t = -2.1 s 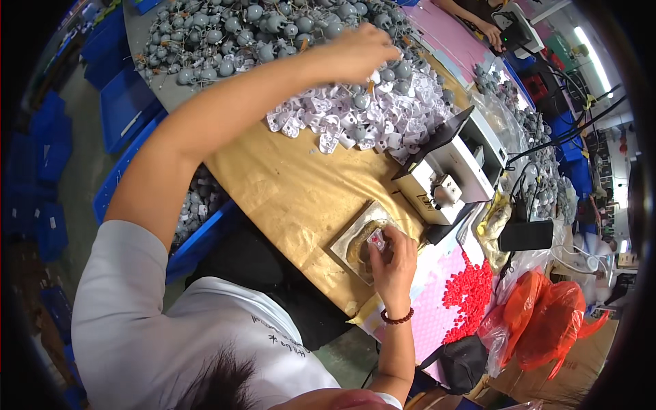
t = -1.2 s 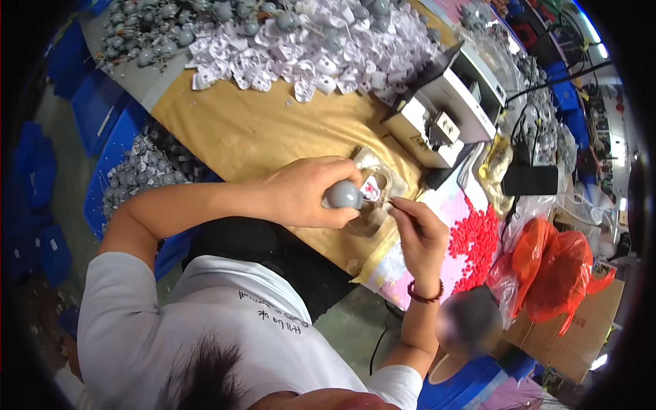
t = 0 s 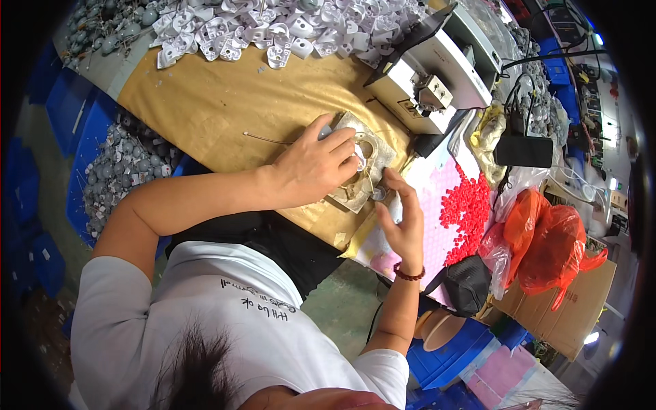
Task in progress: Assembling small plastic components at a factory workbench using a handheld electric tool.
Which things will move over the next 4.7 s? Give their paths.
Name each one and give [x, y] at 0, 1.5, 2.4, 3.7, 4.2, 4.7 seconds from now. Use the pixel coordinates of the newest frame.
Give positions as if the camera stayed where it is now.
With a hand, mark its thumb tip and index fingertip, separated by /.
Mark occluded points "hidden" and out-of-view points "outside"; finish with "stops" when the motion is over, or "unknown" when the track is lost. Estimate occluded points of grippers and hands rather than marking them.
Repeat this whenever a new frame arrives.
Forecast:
black electric screwdriver: hidden hidden [542, 133] [473, 190] [486, 154] hidden
grey plastic ball pair on a string: [326, 135] [338, 136] [334, 136] [338, 139] [348, 145] [351, 150]
left hand: [336, 172]/[354, 159] [344, 167]/[355, 153] [351, 162]/[362, 149] [350, 161]/[363, 150] [349, 162]/[362, 144] [349, 165]/[363, 151]
right hand: [385, 202]/[393, 181] [368, 160]/[383, 128] [522, 93]/[551, 94] [396, 156]/[461, 130] [464, 135]/[479, 127] [383, 150]/[385, 144]

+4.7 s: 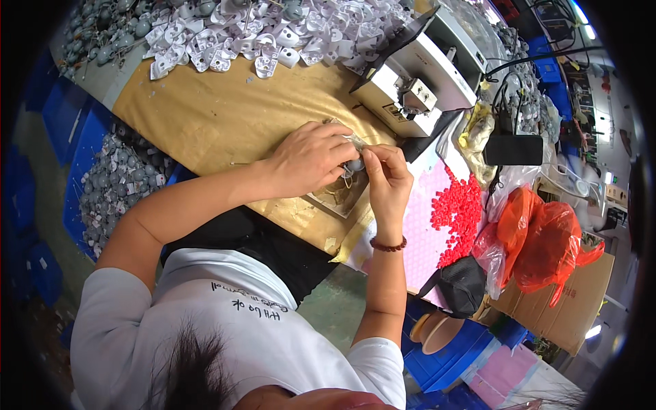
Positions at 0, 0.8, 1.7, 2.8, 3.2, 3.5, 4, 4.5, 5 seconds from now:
grey plastic ball pair on a string: hidden hidden hidden outside [379, 60] [375, 126] [308, 180] stops
white plastic shell piece: hidden hidden [287, 140] [343, 164] stops
tiny red plastic piece: hidden hidden [385, 178] [342, 164] [342, 164] [342, 164] [342, 164] [342, 164] hidden
left hand: [337, 170]/[350, 156] [220, 133]/[235, 120] [284, 150]/[283, 137] outside [352, 78]/[403, 59] [357, 147]/[401, 120] [316, 206]/[330, 179] [314, 200]/[323, 179] [314, 196]/[324, 177]
right hand: [370, 155]/[372, 148] [442, 193]/[445, 188] [386, 184]/[388, 179] [364, 169]/[372, 155] [382, 167]/[387, 156] [388, 166]/[415, 147] [370, 185]/[364, 172] [345, 170]/[351, 169] [354, 182]/[350, 158]

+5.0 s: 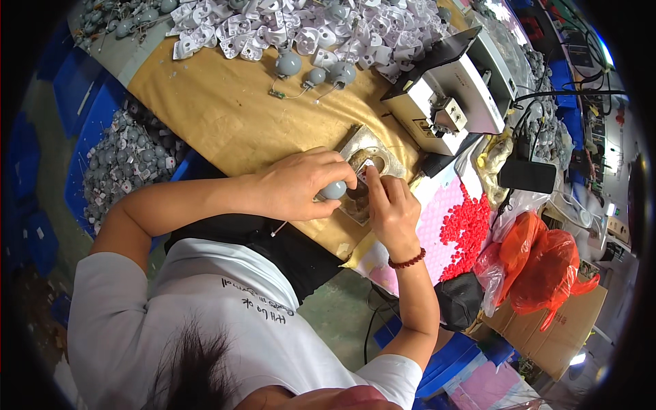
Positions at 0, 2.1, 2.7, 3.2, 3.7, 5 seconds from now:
black electric screwdriver: hidden hidden hidden [545, 199] [516, 148] [475, 210]
grey plastic ball pair on a string: [333, 189] [366, 165] [361, 162] [355, 160] stops
left hand: [334, 203]/[347, 185] [343, 184]/[353, 176] [359, 176]/[371, 165] stops
right hand: [374, 191]/[374, 168] [369, 181]/[386, 157] [456, 150]/[473, 146] [530, 167]/[558, 165] [487, 120]/[518, 109] [408, 175]/[472, 155]

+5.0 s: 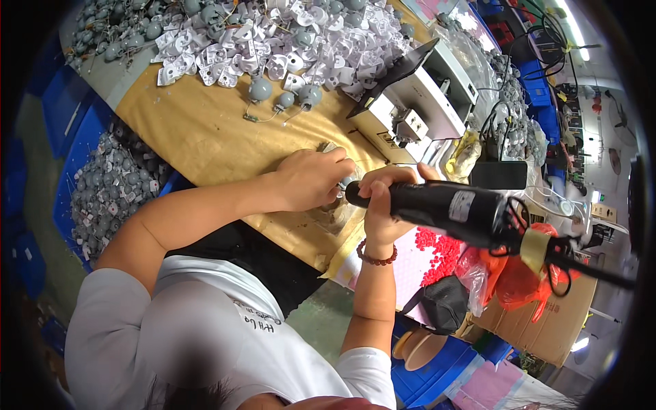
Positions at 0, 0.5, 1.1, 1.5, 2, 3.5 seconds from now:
black electric screwdriver: [436, 206] [418, 170] stops
grey plastic ball pair on a string: [326, 178] [338, 182] [339, 185] [286, 167] hidden hidden
white plastic shell piece: hidden hidden hidden hidden [168, 73] [340, 190]
left hand: [333, 190]/[343, 175] [332, 194]/[343, 179] [335, 194]/[344, 182] [257, 179]/[278, 164] [169, 86]/[172, 63] [329, 195]/[349, 184]
right hand: [371, 182]/[429, 158] [429, 189]/[439, 183] [369, 171]/[370, 167] [336, 151]/[342, 129] outside [419, 212]/[422, 211]

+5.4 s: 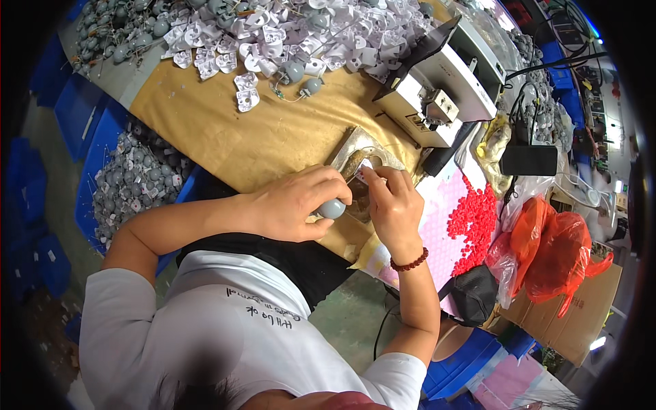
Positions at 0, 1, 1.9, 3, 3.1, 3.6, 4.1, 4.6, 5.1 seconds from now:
black electric screwdriver: [445, 150] [445, 150] [445, 150] [537, 194] [542, 176] [505, 129] [489, 179] [478, 203] [484, 176]
grey plastic ball pair on a string: [330, 208] [318, 146] [320, 145] [313, 146] [313, 146] [314, 145] [314, 146] [315, 144] [319, 150]
left hand: [324, 221]/[342, 202] [342, 182]/[360, 168] [343, 185]/[354, 174] [358, 174]/[373, 165] [360, 175]/[374, 165] [360, 175]/[373, 163] [360, 175]/[370, 165] [359, 176]/[373, 163] [357, 174]/[372, 154]
right hand: [376, 189]/[370, 170] [387, 213]/[397, 194] [380, 180]/[388, 171] [521, 162]/[550, 167] [534, 142]/[564, 139] [465, 108]/[503, 91] [421, 152]/[485, 130] [396, 167]/[458, 143] [460, 153]/[489, 145]

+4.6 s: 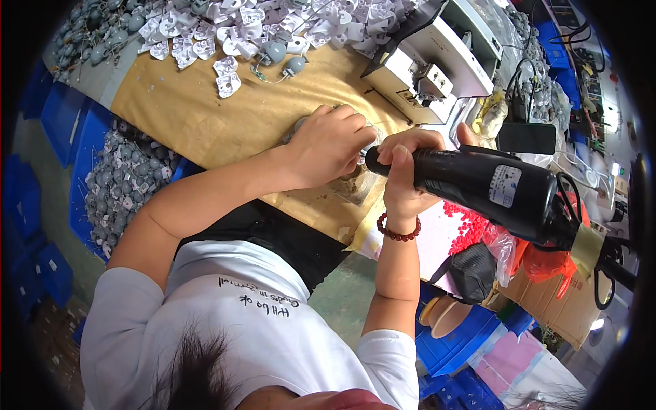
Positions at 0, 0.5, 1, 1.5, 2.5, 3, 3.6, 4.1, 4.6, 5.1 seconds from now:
black electric screwdriver: [477, 184] [481, 155] [438, 127] stops
grey plastic ball pair on a string: [301, 126] [305, 131] [320, 137] hidden hidden hidden hidden hidden hidden hidden
grey plastic ball pair on a string: [273, 52] [273, 52] [273, 52] [273, 52] [273, 52] [266, 60] [331, 204] [330, 174] [328, 139] [322, 135]
white plastic shell piece: [228, 85] [228, 85] [228, 85] [228, 85] [346, 168] [353, 149] [354, 149] stops
tiny red plastic piece: hidden hidden hidden hidden [423, 163] [352, 149] [353, 151] [354, 152] hidden hidden
left hand: [349, 156]/[363, 142] [348, 154]/[362, 133] [349, 159]/[364, 143] [185, 183]/[204, 170] [332, 175]/[346, 159] [266, 93]/[286, 79] [358, 171]/[361, 169] [336, 192]/[344, 160] [324, 170]/[350, 144] [335, 167]/[347, 151]
right hand: [387, 147]/[453, 120] [456, 130]/[486, 122] [380, 149]/[385, 141] [433, 164]/[434, 157] [421, 171]/[426, 165] [355, 161]/[358, 154] [367, 183]/[391, 156] [365, 171]/[361, 155] [366, 177]/[358, 152] [394, 168]/[401, 150]

